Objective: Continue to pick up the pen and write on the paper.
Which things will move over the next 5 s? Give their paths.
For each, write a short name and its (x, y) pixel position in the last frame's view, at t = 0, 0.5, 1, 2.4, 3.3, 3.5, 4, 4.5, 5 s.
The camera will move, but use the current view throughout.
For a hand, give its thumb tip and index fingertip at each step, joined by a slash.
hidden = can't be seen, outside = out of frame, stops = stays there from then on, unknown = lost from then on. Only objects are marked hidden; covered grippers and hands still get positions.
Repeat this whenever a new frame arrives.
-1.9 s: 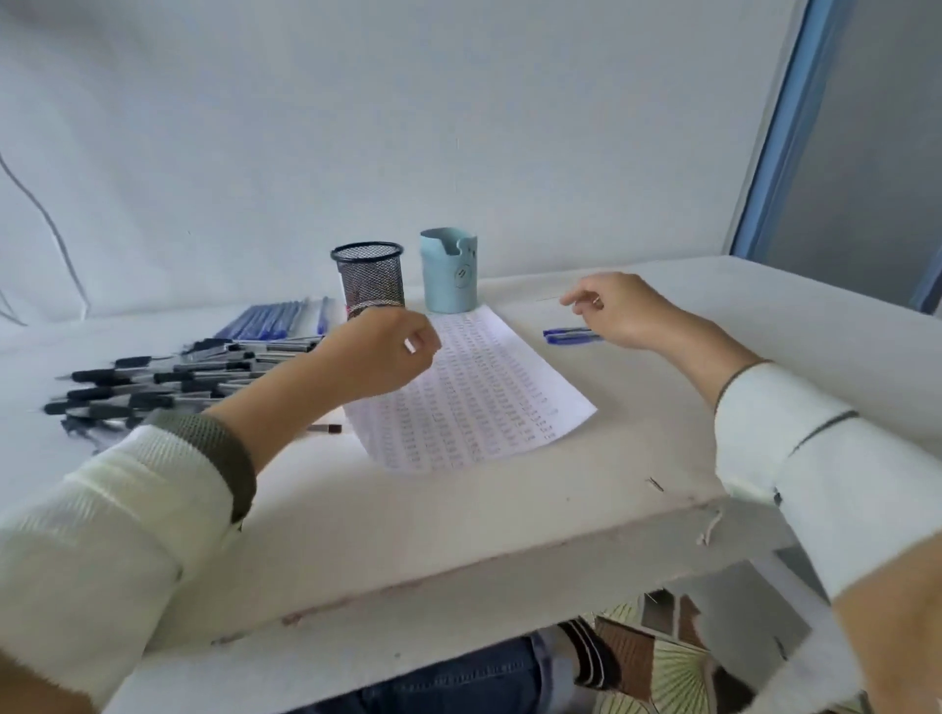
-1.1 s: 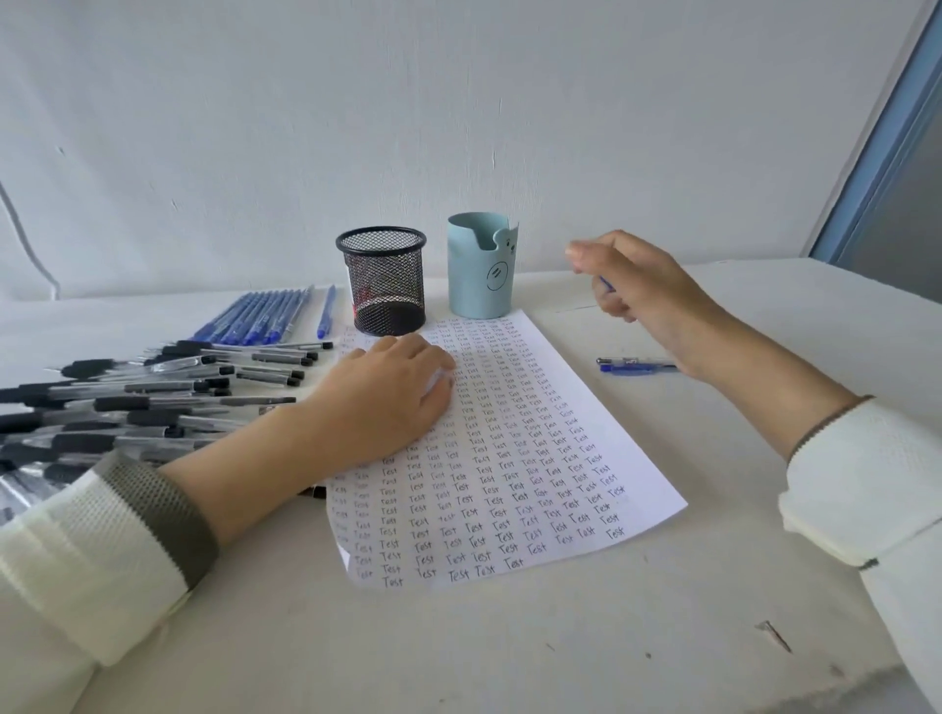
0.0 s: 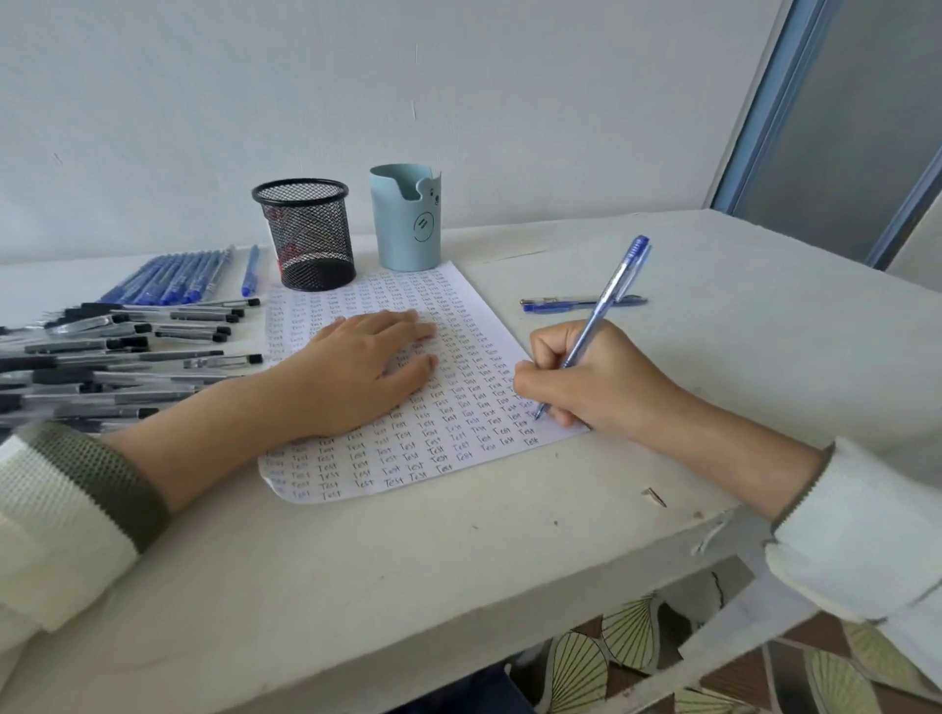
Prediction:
blue ballpoint pen: (592, 327) (594, 326) (594, 327) (531, 257) (443, 335) (443, 335) (391, 209) (229, 249) (229, 257)
clear silver pen: (567, 299) (567, 299) (567, 299) (567, 299) (567, 299) (567, 299) (548, 241) (529, 181) (528, 171)
left hand: (438, 358)/(438, 321) (439, 356)/(440, 322) (437, 356)/(441, 320) (415, 345)/(425, 319) (339, 303)/(352, 297) (382, 302)/(383, 303) (352, 244)/(358, 233) (217, 259)/(211, 273) (238, 268)/(212, 276)
right hand: (516, 372)/(567, 382) (516, 376)/(566, 382) (519, 380)/(568, 383) (488, 211)/(475, 234) (481, 280)/(441, 269) (552, 287)/(529, 292) (532, 285)/(519, 303) (529, 185)/(526, 182) (523, 167)/(509, 184)

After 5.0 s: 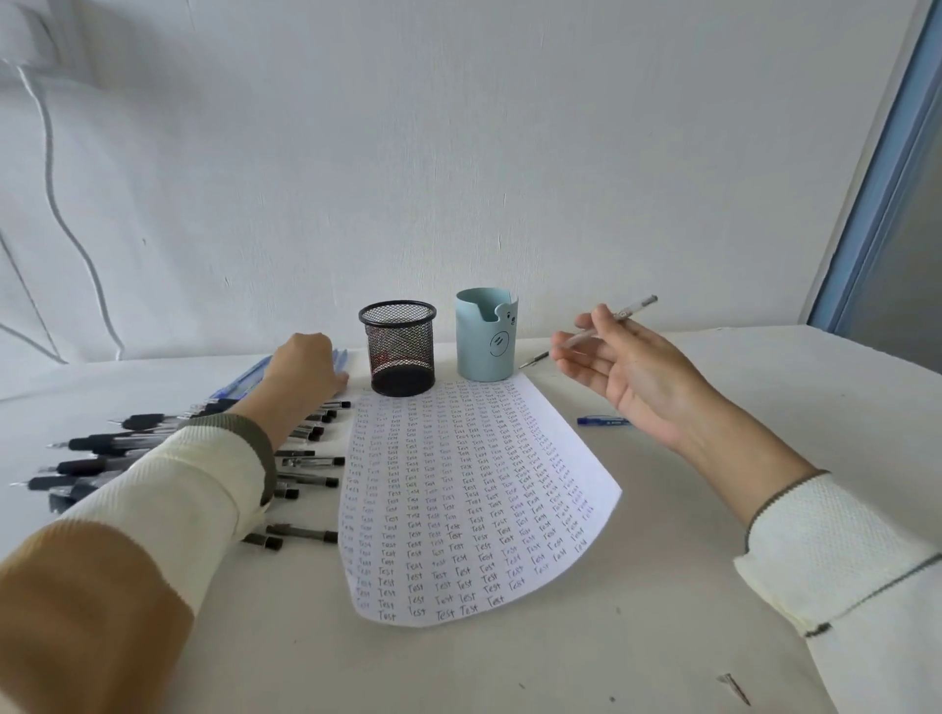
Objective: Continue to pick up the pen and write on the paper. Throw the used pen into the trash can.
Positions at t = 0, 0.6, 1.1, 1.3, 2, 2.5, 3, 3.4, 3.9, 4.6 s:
clear silver pen: (589, 333) (566, 423) (671, 511) (677, 500) (665, 510) (672, 502) (791, 530) outside outside outside
left hand: (338, 373)/(317, 379) (488, 452)/(488, 445) (485, 460)/(498, 445) (484, 461)/(499, 446) (482, 461)/(498, 446) (483, 461)/(498, 446) (510, 462)/(513, 447) outside outside outside
right hand: (591, 307)/(577, 321) (528, 386)/(505, 414) (579, 499)/(633, 520) (608, 499)/(649, 517) (597, 513)/(654, 523) (608, 502)/(655, 517) (651, 459)/(694, 478) outside outside outside

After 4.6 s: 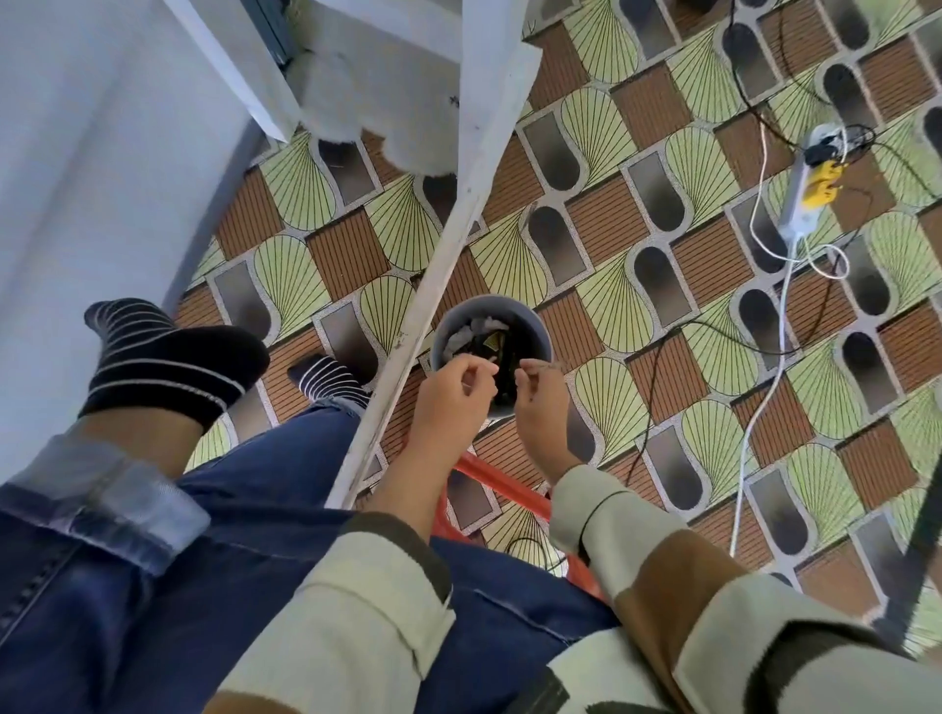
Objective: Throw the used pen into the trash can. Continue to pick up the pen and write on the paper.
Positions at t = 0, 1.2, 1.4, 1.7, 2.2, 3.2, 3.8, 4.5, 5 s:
right hand: (519, 372)/(519, 367) outside unknown

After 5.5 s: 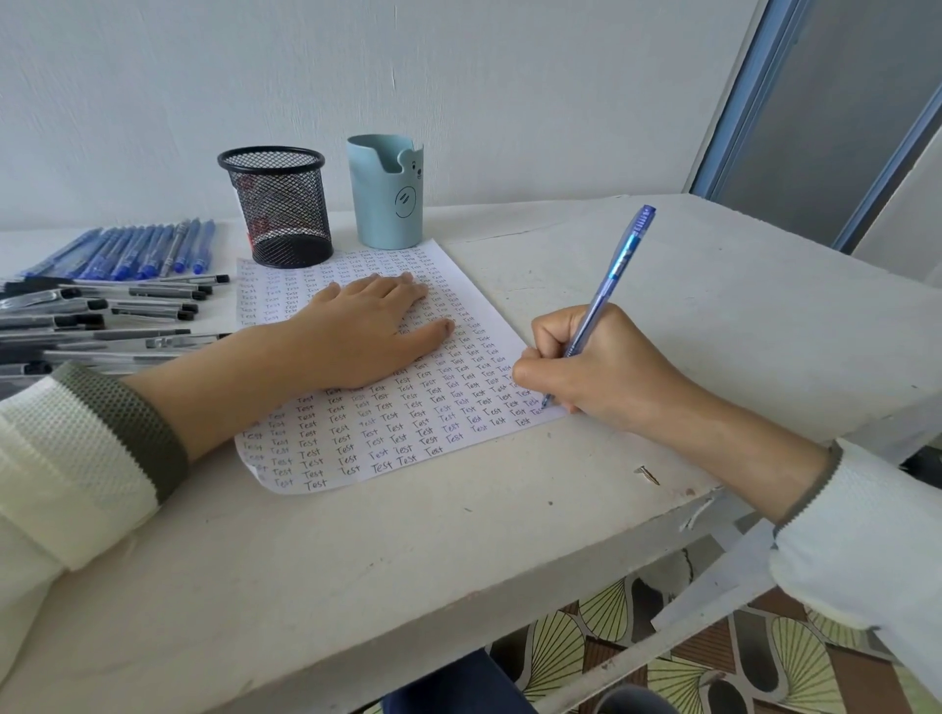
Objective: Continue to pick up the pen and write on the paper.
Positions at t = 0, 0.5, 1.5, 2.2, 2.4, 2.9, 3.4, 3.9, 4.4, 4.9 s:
blue ballpoint pen: (599, 305) (601, 303) (403, 224) (393, 311) (393, 311) (315, 225) (175, 231) (184, 231) stops
black-grip clear pen: hidden hidden hidden hidden hidden hidden hidden hidden (184, 296) (369, 279)
left hand: (449, 323)/(425, 279) (451, 324)/(427, 280) (340, 288)/(339, 272) (338, 287)/(341, 272) (328, 272)/(340, 263) (326, 235)/(332, 230) (150, 244)/(144, 251) (173, 238)/(172, 249) (203, 261)/(208, 265) (388, 269)/(385, 267)
right hand: (519, 367)/(570, 374) (523, 366)/(574, 372) (400, 231)/(371, 204) (390, 311)/(365, 303) (410, 287)/(382, 270) (460, 221)/(434, 248) (449, 257)/(432, 276) (450, 273)/(433, 278) (453, 273)/(433, 279) (460, 268)/(438, 271)

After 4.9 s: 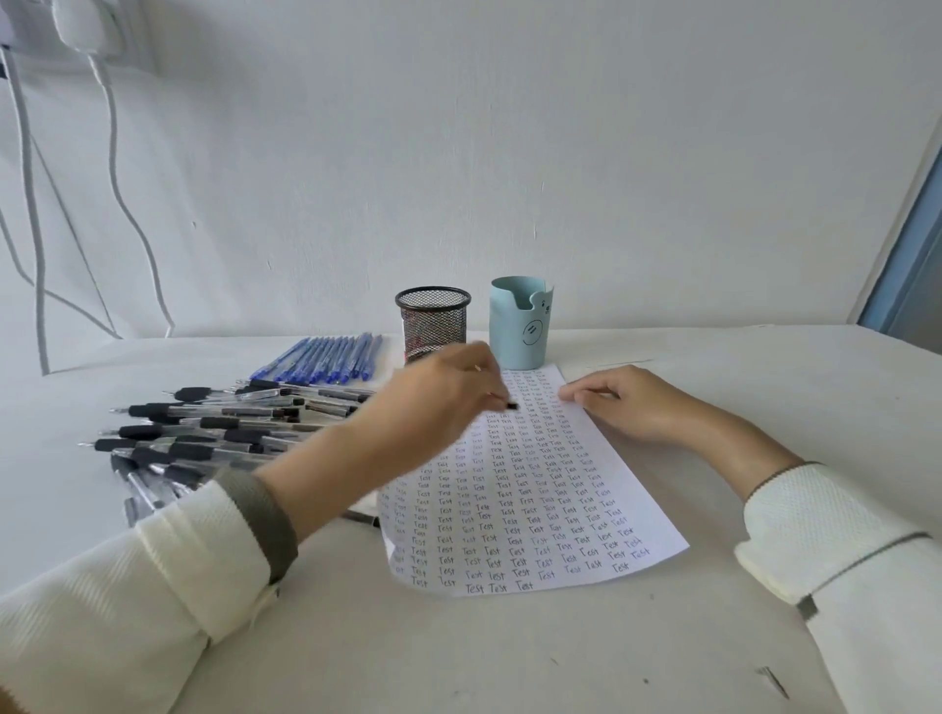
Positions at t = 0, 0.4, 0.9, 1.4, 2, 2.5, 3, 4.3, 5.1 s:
black-grip clear pen: (493, 402) (517, 448) (518, 454) (522, 403) (623, 319) (613, 188) (570, 331) stops
sheet of paper with writing: (515, 478) (515, 478) (515, 478) (521, 481) (593, 495) (602, 505) (539, 487) stops
left hand: (510, 402)/(508, 397) (504, 394)/(510, 376) (455, 403)/(459, 390) (387, 409)/(418, 416) (470, 494)/(466, 495) (534, 428)/(524, 391) (539, 446)/(526, 388) (543, 450)/(534, 402) (542, 451)/(534, 403)
right hand: (577, 396)/(556, 396) (576, 417)/(505, 411) (518, 444)/(508, 449) (521, 411)/(517, 411) (590, 276)/(591, 314) (564, 171)/(529, 212) (513, 339)/(521, 350) (521, 375)/(545, 380) (526, 375)/(552, 377)

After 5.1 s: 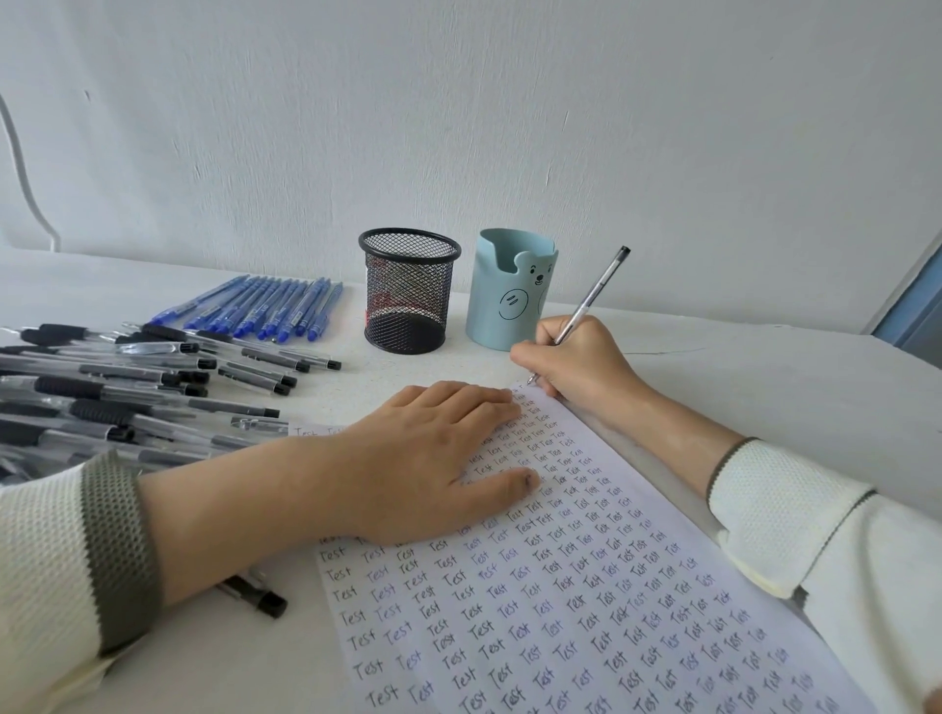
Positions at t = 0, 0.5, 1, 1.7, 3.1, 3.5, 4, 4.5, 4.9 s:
black-grip clear pen: (580, 314) (577, 315) (580, 315) (583, 314) (606, 287) (615, 326) (594, 340) (595, 339) (600, 345)
right hand: (519, 356)/(554, 363) (517, 356)/(548, 365) (520, 355)/(550, 364) (526, 355)/(556, 363) (616, 263)/(605, 275) (602, 329)/(605, 328) (588, 335)/(596, 344) (584, 332)/(600, 338) (606, 334)/(624, 366)

